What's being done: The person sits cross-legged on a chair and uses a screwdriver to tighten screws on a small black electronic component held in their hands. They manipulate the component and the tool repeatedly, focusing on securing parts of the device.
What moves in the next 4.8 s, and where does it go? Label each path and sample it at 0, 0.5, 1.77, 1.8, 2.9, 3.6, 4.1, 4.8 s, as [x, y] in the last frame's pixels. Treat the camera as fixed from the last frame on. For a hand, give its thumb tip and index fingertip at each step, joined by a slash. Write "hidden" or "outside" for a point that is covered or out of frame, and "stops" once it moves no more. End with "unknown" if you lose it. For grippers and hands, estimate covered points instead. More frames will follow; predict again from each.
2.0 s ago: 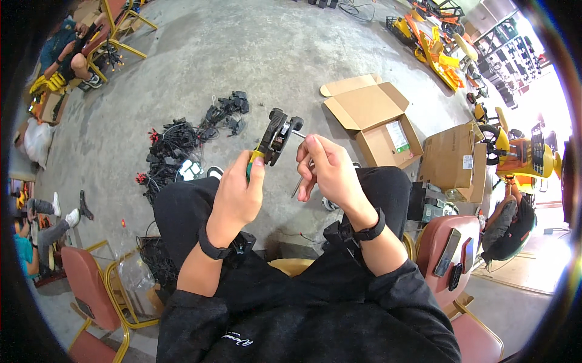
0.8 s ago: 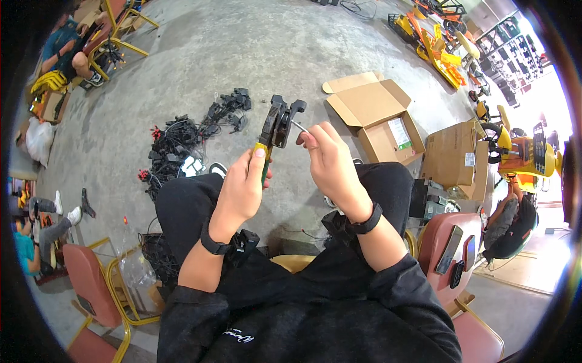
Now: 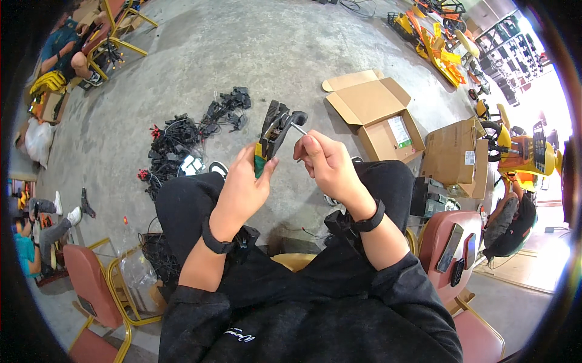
black bracket component with roller: [282, 128] [283, 129] [289, 137] [289, 137] [285, 130] [286, 129] [290, 134] [285, 130]
pliers with green and yellow handles: [260, 150] [260, 149] [270, 161] [270, 161] [264, 153] stops
left hand: [272, 159]/[268, 147] [273, 161]/[270, 151] [287, 176]/[279, 167] [287, 176]/[278, 167] [279, 163]/[277, 161] [271, 161]/[267, 147] [280, 165]/[274, 159] [276, 160]/[271, 156]
right hand: [305, 137]/[299, 156] [305, 137]/[299, 157] [309, 128]/[304, 158] [309, 129]/[306, 158] [308, 127]/[300, 155] [314, 126]/[304, 146] [308, 133]/[298, 151] [312, 127]/[298, 147]

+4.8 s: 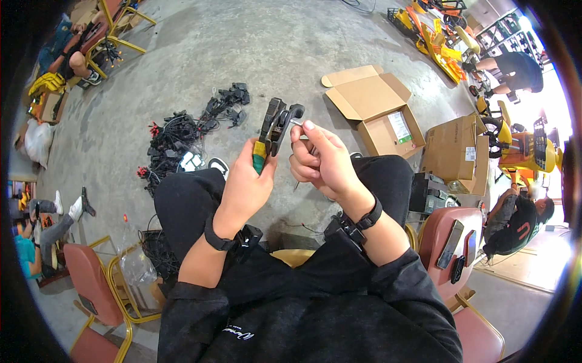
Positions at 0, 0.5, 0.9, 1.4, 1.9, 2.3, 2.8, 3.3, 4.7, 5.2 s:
silver hex key: [300, 125] [302, 127] [301, 124] [301, 126] [299, 128] [300, 126] [302, 126] [312, 137] [296, 128] [300, 129]
left hand: [274, 155]/[268, 151] [264, 156]/[258, 135] [274, 160]/[270, 150] [273, 159]/[272, 154] [275, 158]/[272, 153] [270, 158]/[266, 149] [272, 158]/[267, 148] [278, 161]/[276, 152] [273, 159]/[268, 142] [267, 160]/[263, 134]
right hand: [309, 121]/[294, 141] [311, 123]/[306, 135] [303, 126]/[295, 143] [303, 129]/[297, 147] [305, 126]/[296, 147] [310, 121]/[301, 139] [306, 125]/[298, 146] [299, 132]/[301, 135] [303, 123]/[294, 148] [306, 123]/[304, 140]

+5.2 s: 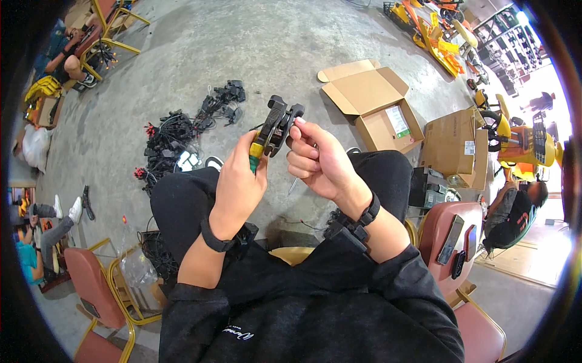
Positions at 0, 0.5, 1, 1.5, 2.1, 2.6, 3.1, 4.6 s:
silver hex key: [295, 126] [297, 128] [310, 136] [310, 129] [304, 134] [314, 134] [302, 126] [295, 127]
left hand: [262, 158]/[257, 132] [262, 157]/[257, 133] [273, 163]/[271, 148] [274, 160]/[271, 150] [258, 161]/[253, 131] [278, 163]/[275, 153] [276, 158]/[272, 149] [271, 159]/[268, 146]
right hand: [301, 119]/[299, 137] [302, 120]/[302, 142] [297, 128]/[300, 137] [299, 121]/[292, 135] [306, 120]/[311, 138] [298, 126]/[297, 145] stops

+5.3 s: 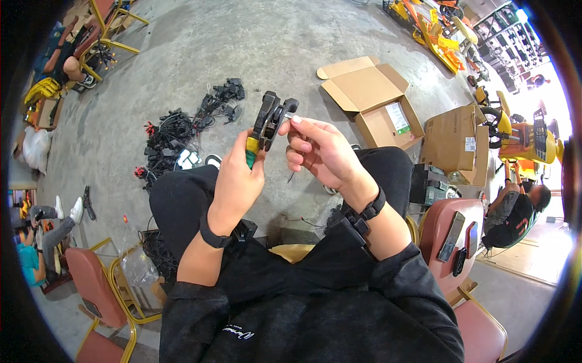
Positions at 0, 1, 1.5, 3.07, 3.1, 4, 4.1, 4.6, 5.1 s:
left hand: [258, 152]/[255, 135] [271, 152]/[270, 145] [260, 151]/[252, 131] [263, 148]/[259, 135] [262, 148]/[258, 133] [260, 151]/[252, 129] [262, 153]/[256, 133] [274, 158]/[273, 141] [267, 151]/[262, 137]
right hand: [297, 116]/[283, 134] [299, 121]/[296, 127] [300, 115]/[283, 133] [302, 115]/[288, 133] [303, 115]/[289, 133] [301, 119]/[292, 137] [299, 123]/[294, 135] [298, 131]/[305, 134] [303, 120]/[289, 140]

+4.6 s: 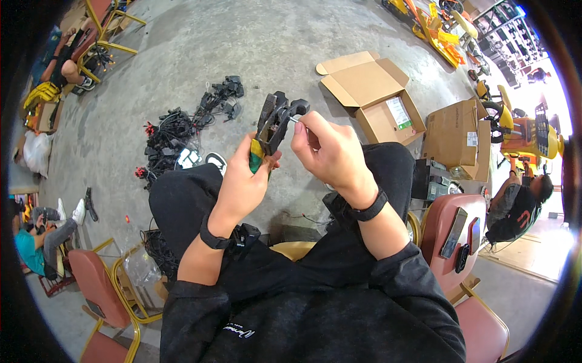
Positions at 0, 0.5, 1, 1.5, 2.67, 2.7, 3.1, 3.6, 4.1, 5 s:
black bracket component with roller: [282, 122] [273, 117] [274, 119] [270, 118] [269, 124] [269, 125] [263, 125] [264, 147] [266, 149] [274, 121]
pliers with green and yellow handles: [256, 147] [250, 143] [250, 143] [249, 142] [241, 152] [241, 153] [238, 155] [241, 162] [243, 157] [245, 144]
silver hex key: [296, 121] [292, 117] [291, 117] [287, 118] [290, 130] [290, 130] [290, 135] [290, 157] [290, 160] [294, 122]
left hand: [272, 156]/[271, 138] [264, 149]/[260, 135] [267, 150]/[263, 136] [271, 147]/[267, 143] [246, 153]/[239, 122] [245, 155]/[238, 122] [249, 153]/[237, 124] [259, 168]/[255, 145] [274, 168]/[266, 147] [258, 151]/[256, 126]
right hand: [295, 128]/[303, 131] [299, 116]/[285, 137] [289, 123]/[291, 131] [290, 121]/[284, 135] [303, 118]/[296, 149] [303, 119]/[297, 152] [307, 123]/[300, 159] [303, 153]/[285, 184] [303, 156]/[282, 182] [294, 124]/[285, 138]

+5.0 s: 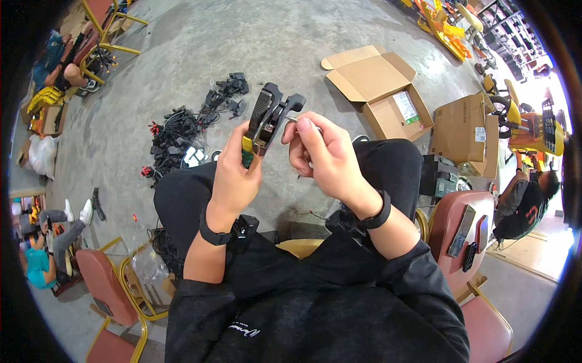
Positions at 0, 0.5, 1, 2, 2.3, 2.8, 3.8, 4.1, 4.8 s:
left hand: [261, 150]/[258, 125] [266, 143]/[259, 129] [251, 150]/[243, 119] [270, 150]/[264, 133] [270, 146]/[269, 138] [270, 143]/[262, 131] [274, 152]/[270, 137] [267, 148]/[262, 133] [262, 142]/[252, 122]
right hand: [295, 123]/[286, 138] [296, 124]/[287, 133] [308, 115]/[294, 141] [294, 127]/[292, 126] [296, 119]/[284, 131] [304, 112]/[284, 131] [294, 126]/[295, 119] [300, 115]/[285, 130] [304, 112]/[289, 127]

